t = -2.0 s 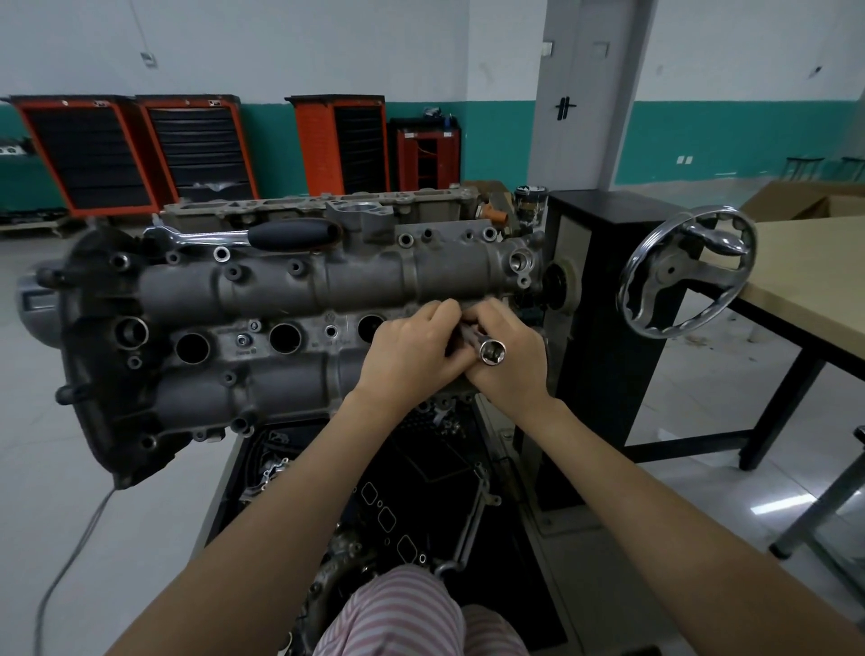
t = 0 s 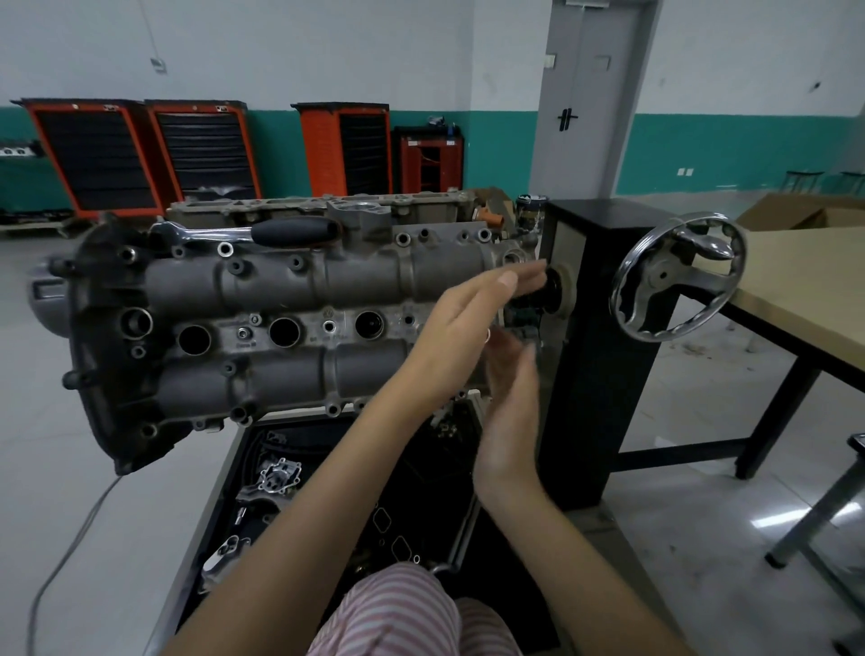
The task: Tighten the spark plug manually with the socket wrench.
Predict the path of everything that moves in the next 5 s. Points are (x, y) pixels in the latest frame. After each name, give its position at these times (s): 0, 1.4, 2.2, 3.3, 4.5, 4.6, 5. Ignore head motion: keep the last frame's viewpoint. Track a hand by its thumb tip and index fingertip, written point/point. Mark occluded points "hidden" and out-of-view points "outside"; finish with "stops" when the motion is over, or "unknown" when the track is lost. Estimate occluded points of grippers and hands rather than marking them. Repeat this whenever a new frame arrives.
chrome spark plug socket wrench extension: (487, 335) (472, 333) (471, 329) (468, 330) (469, 321) stops
left hand: (509, 284)/(540, 270) (480, 333)/(455, 336) (476, 303)/(449, 343) (476, 307)/(450, 341) (477, 311)/(442, 306) (478, 311)/(443, 307) (473, 311)/(441, 321)
right hand: (521, 342)/(480, 315) (448, 330)/(462, 296) (466, 320)/(474, 340) (455, 329)/(469, 330) (452, 320)/(457, 318) stops

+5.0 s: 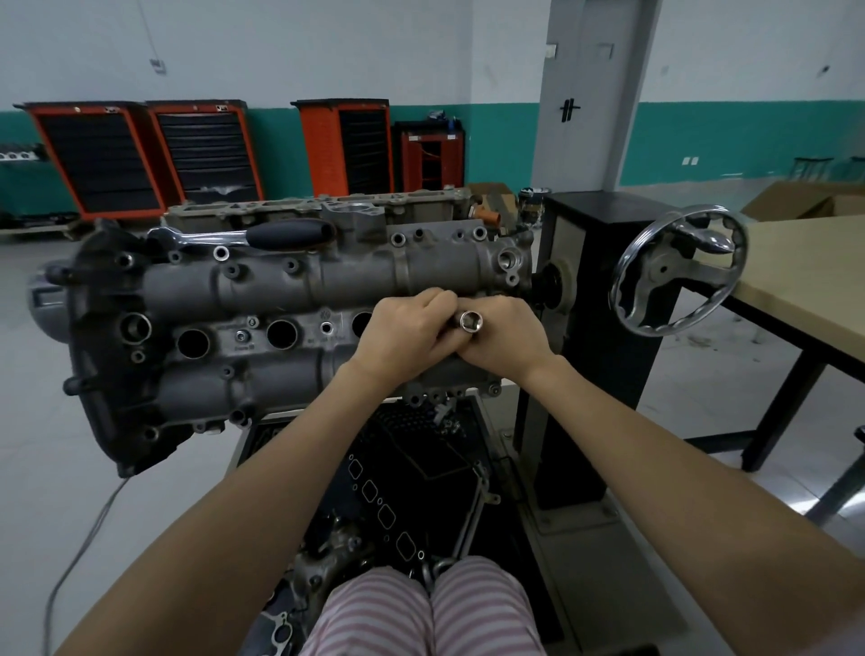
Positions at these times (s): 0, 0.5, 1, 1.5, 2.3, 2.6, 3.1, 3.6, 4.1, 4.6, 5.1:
left hand: (469, 311)/(437, 321) (467, 314)/(433, 325) (467, 321)/(442, 321) (466, 320)/(430, 340) (462, 318)/(435, 329) (464, 326)/(435, 325) (467, 327)/(441, 324) (465, 320)/(436, 327) (463, 320)/(426, 341) (468, 327)/(435, 331) (459, 323)/(436, 331)
right hand: (448, 320)/(454, 323) (449, 320)/(458, 329) (444, 327)/(451, 309) (456, 320)/(468, 334) (445, 327)/(463, 324) (448, 326)/(454, 323) (448, 329)/(458, 323) (448, 325)/(459, 322) (458, 324)/(470, 334) (450, 322)/(460, 326) (449, 329)/(462, 318)

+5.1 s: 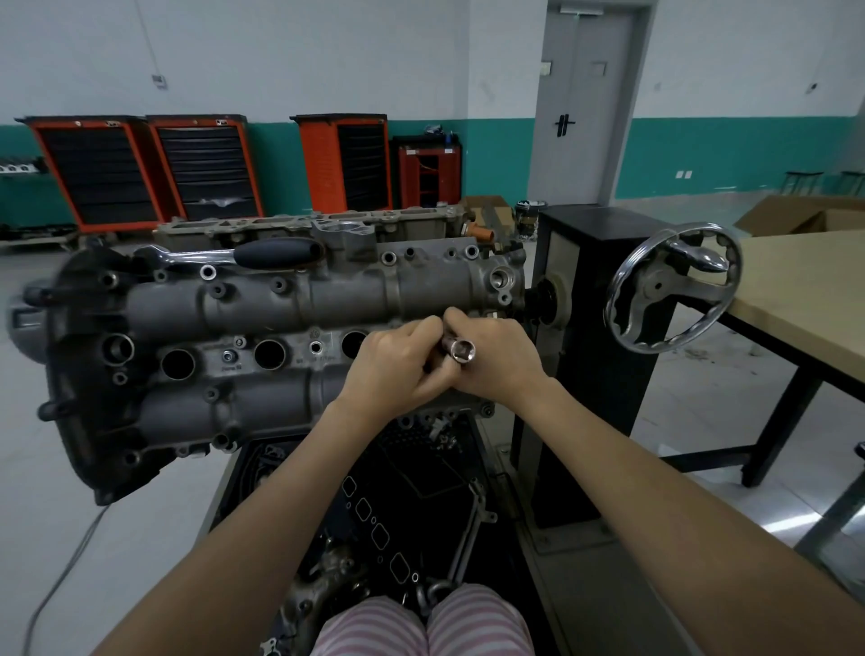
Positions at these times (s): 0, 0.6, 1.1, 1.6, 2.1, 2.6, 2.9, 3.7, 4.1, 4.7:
right hand: (441, 348)/(455, 337) (443, 347)/(460, 341) (448, 343)/(461, 354) (446, 347)/(457, 348) (440, 345)/(458, 343) (451, 347)/(463, 357) (441, 347)/(457, 341) (445, 348)/(456, 350) (442, 345)/(456, 339) (444, 347)/(459, 348)

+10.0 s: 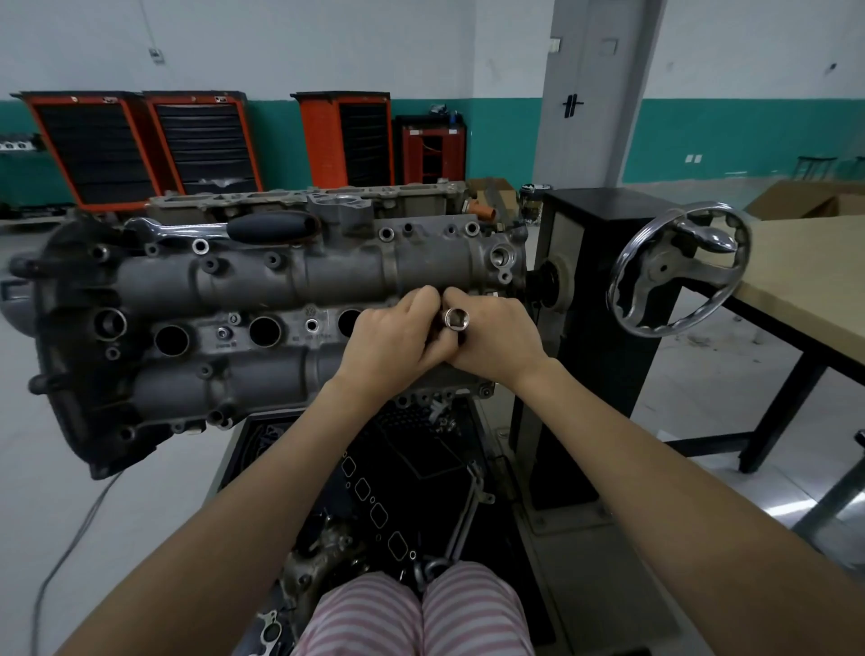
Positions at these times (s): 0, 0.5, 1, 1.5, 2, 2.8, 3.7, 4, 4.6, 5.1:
left hand: (450, 313)/(422, 322) (454, 318)/(423, 332) (452, 316)/(418, 333) (455, 322)/(422, 322) (452, 320)/(424, 322) (446, 318)/(421, 321) (450, 319)/(421, 328) (452, 326)/(425, 322) (454, 318)/(426, 318) (454, 316)/(415, 342)
right hand: (440, 325)/(454, 319) (440, 323)/(457, 321) (440, 321)/(452, 326) (440, 322)/(445, 324) (438, 330)/(452, 317) (439, 326)/(445, 320) (441, 325)/(449, 327) (436, 329)/(447, 316) (434, 331)/(445, 314) (446, 326)/(460, 335)

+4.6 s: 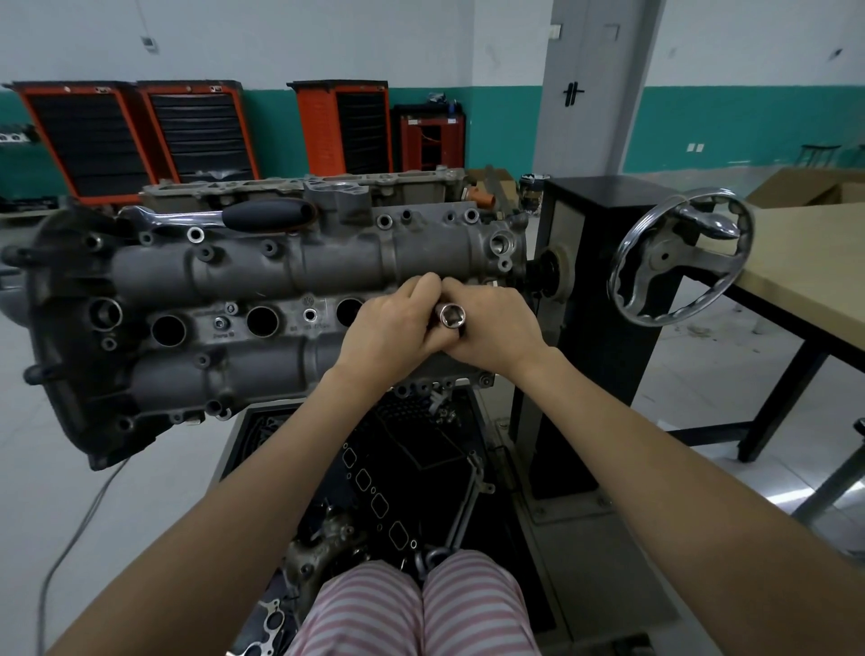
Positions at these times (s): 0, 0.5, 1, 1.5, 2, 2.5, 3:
left hand: (454, 306)/(425, 307) (453, 305)/(414, 331) (446, 309)/(421, 313) (451, 303)/(415, 330) (449, 306)/(416, 320) (447, 302)/(414, 326) (445, 307)/(420, 315)
right hand: (434, 320)/(445, 303) (445, 315)/(459, 324) (439, 311)/(443, 308) (440, 316)/(457, 320) (444, 312)/(453, 318) (437, 318)/(459, 312) (439, 319)/(455, 309)

